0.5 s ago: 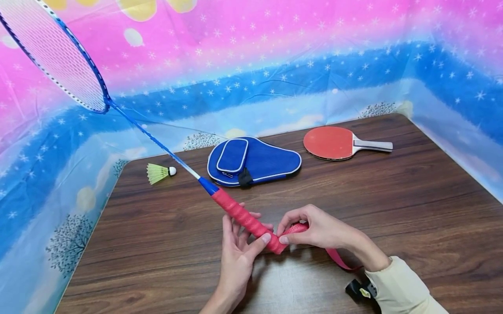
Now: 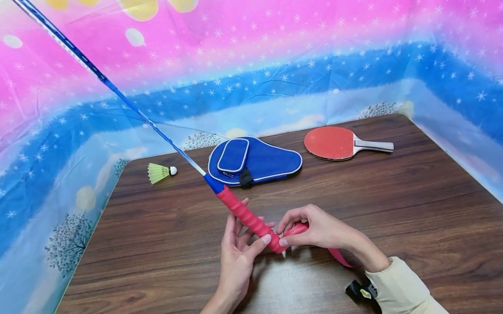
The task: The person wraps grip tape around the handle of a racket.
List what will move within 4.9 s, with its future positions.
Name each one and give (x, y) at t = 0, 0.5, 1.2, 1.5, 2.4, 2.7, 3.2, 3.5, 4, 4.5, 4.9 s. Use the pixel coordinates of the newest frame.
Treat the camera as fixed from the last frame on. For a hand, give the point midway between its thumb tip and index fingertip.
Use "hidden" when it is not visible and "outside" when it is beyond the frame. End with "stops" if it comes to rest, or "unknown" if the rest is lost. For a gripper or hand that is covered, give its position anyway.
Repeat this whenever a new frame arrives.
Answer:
blue and white badminton racket: (144, 118) (153, 123) (148, 123) (154, 120) (165, 124) (166, 120) (166, 115) (153, 121) (153, 123) (146, 131) (152, 121)
red grip tape: (296, 229) (295, 230) (295, 227) (296, 227) (296, 230) (296, 229) (297, 228) (297, 228) (295, 228) (295, 253) (299, 227)
right hand: (274, 233) (276, 235) (274, 233) (275, 232) (277, 236) (277, 237) (277, 234) (277, 234) (277, 235) (277, 265) (279, 234)

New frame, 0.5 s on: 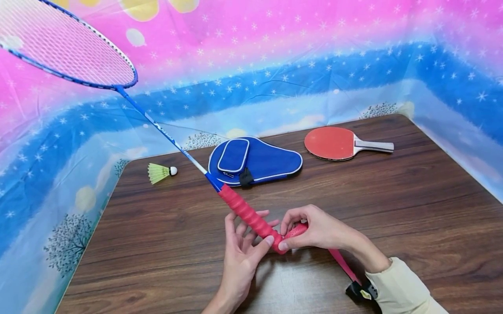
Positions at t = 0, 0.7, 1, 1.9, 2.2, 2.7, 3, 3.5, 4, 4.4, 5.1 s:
blue and white badminton racket: (153, 122) (148, 123) (154, 119) (165, 124) (167, 120) (166, 115) (153, 121) (153, 123) (147, 131) (152, 120) (165, 102)
red grip tape: (296, 230) (296, 227) (296, 227) (297, 230) (297, 230) (298, 228) (297, 228) (296, 228) (295, 253) (300, 227) (296, 229)
right hand: (277, 236) (275, 233) (275, 232) (278, 236) (277, 237) (277, 234) (278, 235) (278, 235) (277, 265) (279, 234) (277, 236)

